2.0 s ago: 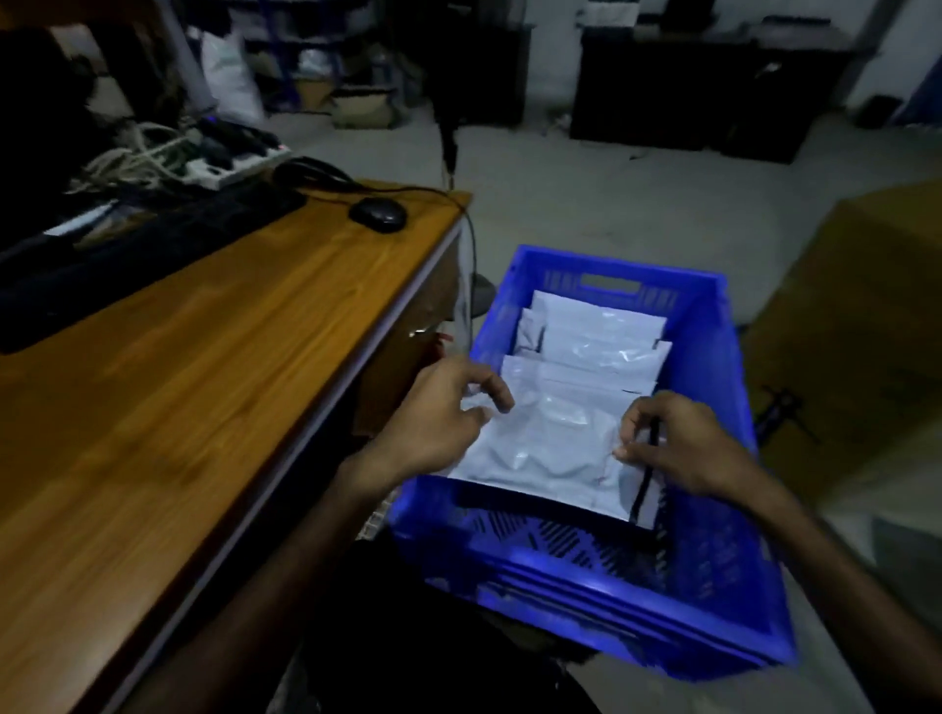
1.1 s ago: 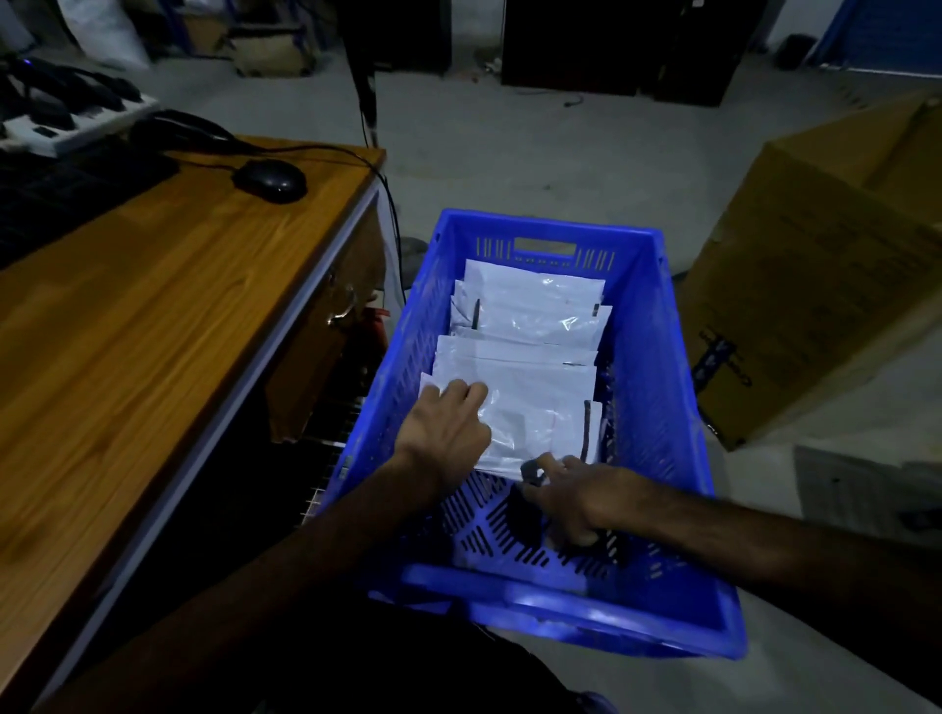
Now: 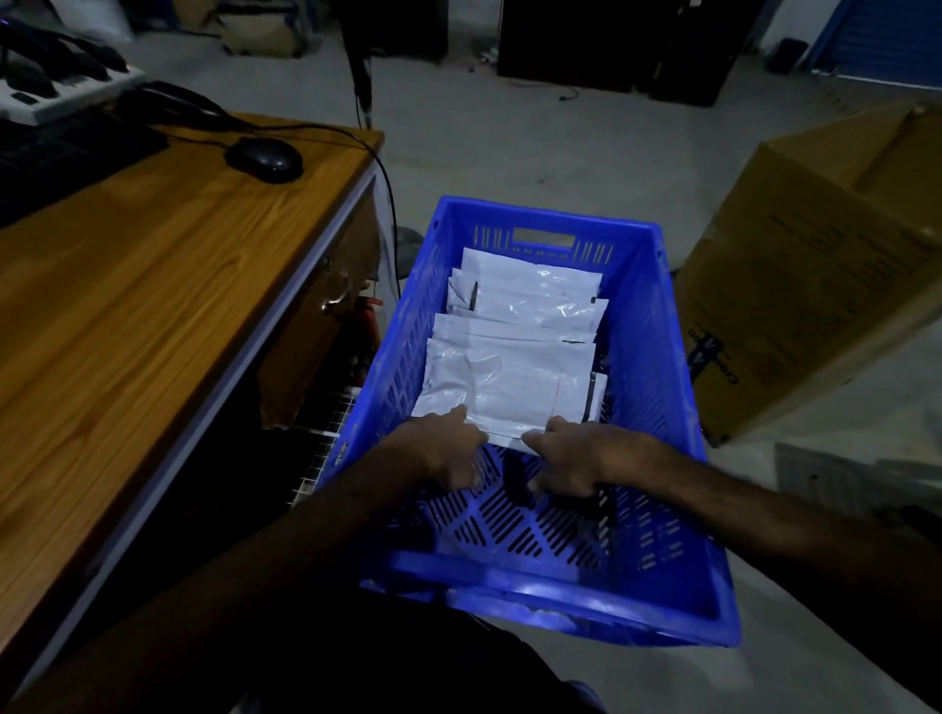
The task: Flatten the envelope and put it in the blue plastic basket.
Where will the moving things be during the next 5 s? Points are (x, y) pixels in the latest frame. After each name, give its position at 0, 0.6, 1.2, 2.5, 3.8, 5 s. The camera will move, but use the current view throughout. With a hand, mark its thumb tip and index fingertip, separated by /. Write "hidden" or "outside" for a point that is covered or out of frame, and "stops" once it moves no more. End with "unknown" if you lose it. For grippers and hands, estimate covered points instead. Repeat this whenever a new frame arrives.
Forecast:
white plastic envelope with black strip: (506, 390) (460, 413) hidden hidden hidden hidden
left hand: (477, 479)/(477, 450) (364, 447)/(373, 405) unknown
right hand: (529, 488)/(535, 453) (474, 389)/(459, 367) unknown

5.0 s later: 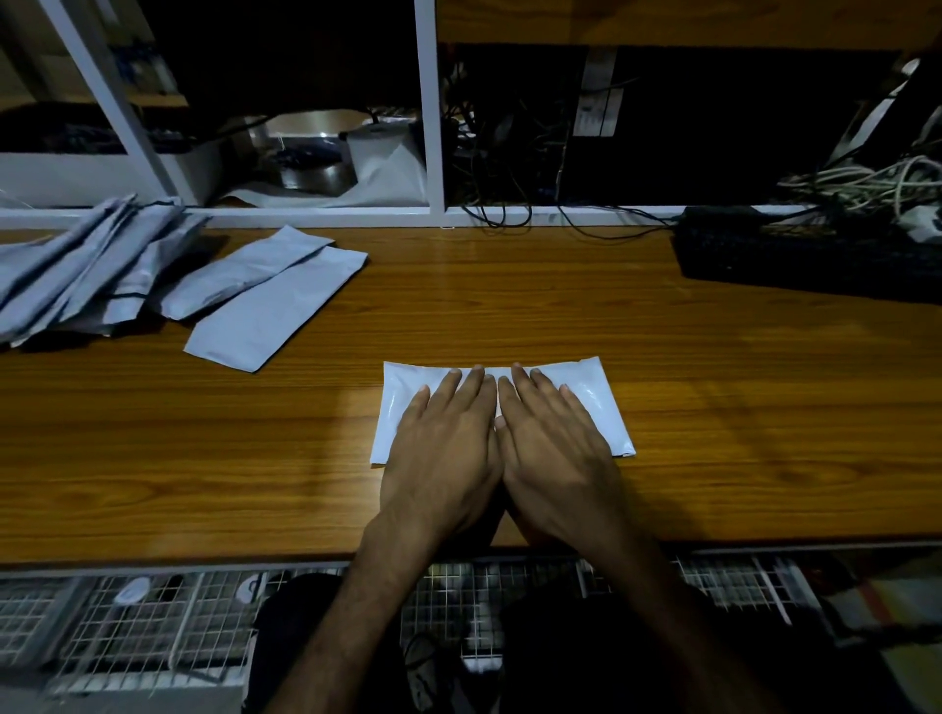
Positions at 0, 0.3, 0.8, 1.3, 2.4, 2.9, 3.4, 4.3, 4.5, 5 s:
left hand: (496, 417)/(495, 371) (495, 416)/(484, 367) (490, 413)/(464, 364) (488, 412)/(447, 358) (379, 411)/(375, 362) (471, 374)/(465, 347) (495, 372)/(478, 340) (434, 378)/(419, 340) (413, 376)/(398, 340) (395, 379)/(381, 342)
right hand: (503, 416)/(506, 382) (507, 420)/(515, 387) (504, 413)/(528, 378) (505, 408)/(554, 364) (618, 406)/(602, 361) (542, 360)/(540, 358) (509, 366)/(512, 342) (551, 364)/(552, 340) (565, 362)/(566, 340) (594, 361)/(599, 341)

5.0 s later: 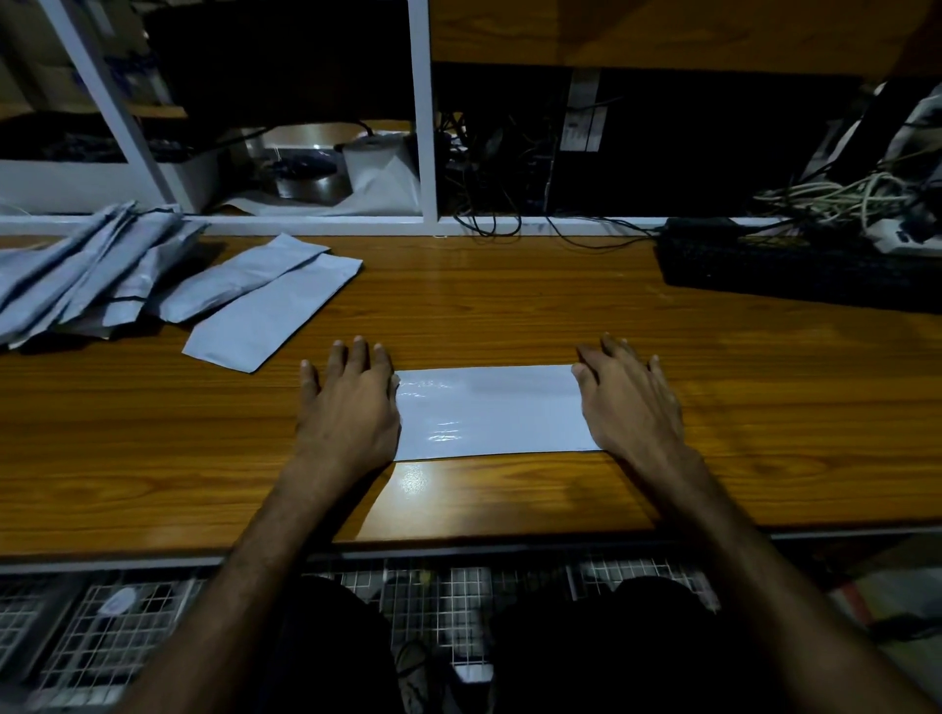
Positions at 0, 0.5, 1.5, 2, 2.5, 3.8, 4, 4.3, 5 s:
left hand: (389, 380)/(376, 345) (409, 385)/(409, 360) (475, 407)/(444, 367) (433, 404)/(408, 367) (386, 410)/(374, 370) (477, 426)/(467, 383) (456, 425)/(443, 384) (418, 422)/(404, 381) (387, 377)/(388, 383)
right hand: (580, 363)/(584, 344) (579, 364)/(570, 361) (517, 412)/(519, 371) (552, 408)/(561, 368) (605, 408)/(612, 365) (523, 429)/(527, 387) (541, 424)/(546, 380) (568, 417)/(576, 375) (578, 407)/(592, 352)

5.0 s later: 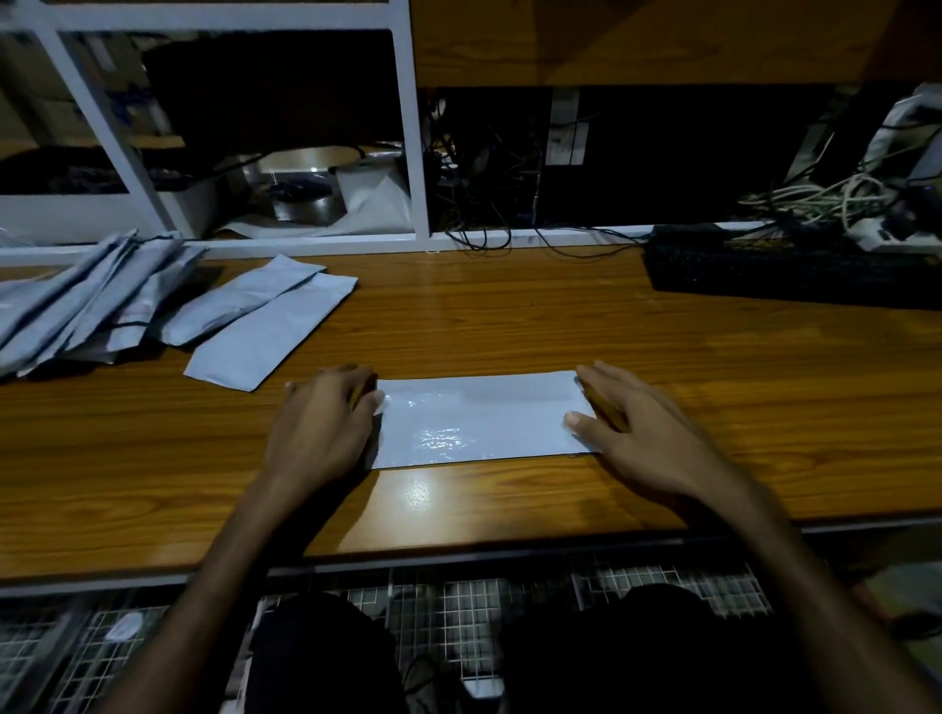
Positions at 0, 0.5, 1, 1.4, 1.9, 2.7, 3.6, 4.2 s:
white plastic envelope: (477, 420) (482, 419) (491, 389) (651, 462) outside outside outside outside
left hand: (382, 391)/(383, 397) (366, 379)/(390, 376) (372, 326)/(379, 327) (546, 446)/(544, 398) outside outside outside outside
right hand: (568, 413)/(581, 359) (550, 440)/(557, 340) (557, 404)/(584, 321) (753, 481)/(778, 468) outside outside outside outside

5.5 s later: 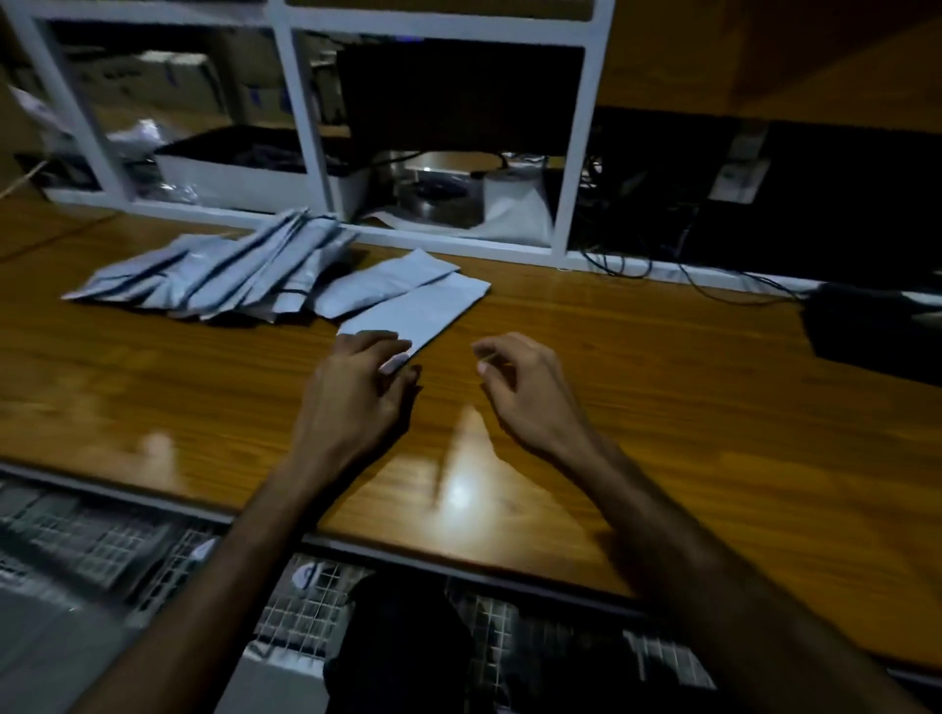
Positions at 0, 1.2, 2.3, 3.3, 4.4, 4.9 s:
white plastic envelope: (415, 315) (502, 365) (598, 435) stops
left hand: (415, 370)/(405, 345) (432, 392)/(434, 378) (587, 432)/(595, 403) (600, 433)/(567, 383) (583, 435)/(507, 372) (487, 427)/(480, 383)
right hand: (483, 363)/(474, 344) (562, 394)/(547, 378) (610, 439)/(601, 394) (610, 440)/(633, 399) (620, 437)/(692, 404) (728, 456)/(729, 410)

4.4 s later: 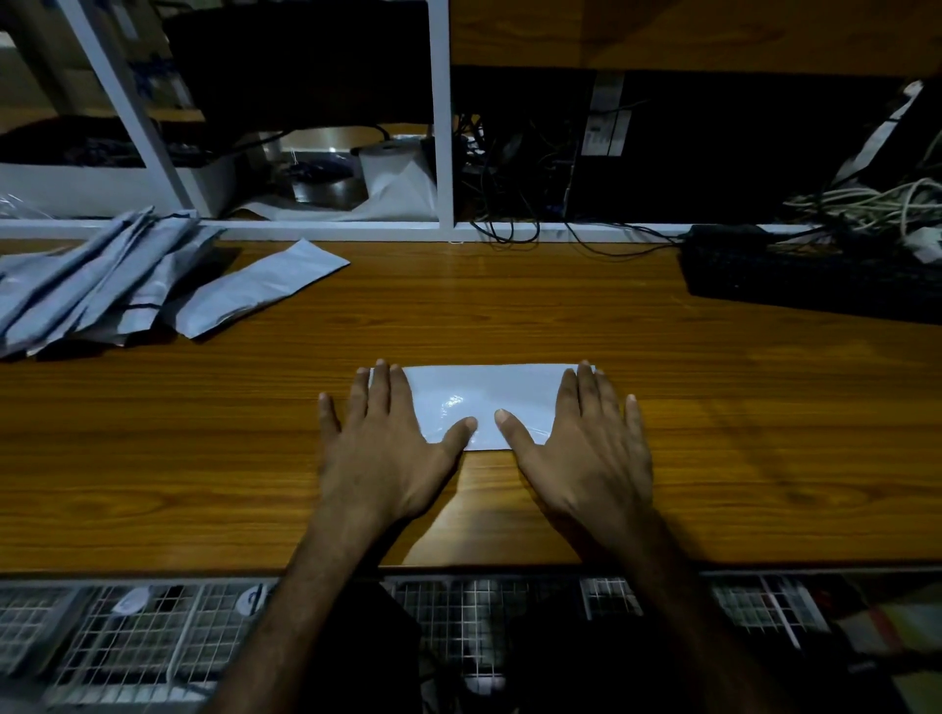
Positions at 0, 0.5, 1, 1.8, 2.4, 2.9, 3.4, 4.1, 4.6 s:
left hand: (470, 411)/(393, 359) (368, 422)/(363, 376) (441, 377)/(441, 363) (477, 372)/(448, 340) (433, 369)/(416, 333) (389, 374)/(379, 336) (381, 375)/(375, 359) (489, 354)/(472, 361) (478, 362)/(464, 343)
right hand: (505, 406)/(576, 360) (609, 405)/(609, 361) (533, 361)/(528, 368) (497, 369)/(507, 340) (539, 364)/(548, 341) (588, 364)/(592, 340) (612, 369)/(613, 369) (506, 354)/(507, 345) (523, 358)/(526, 345)

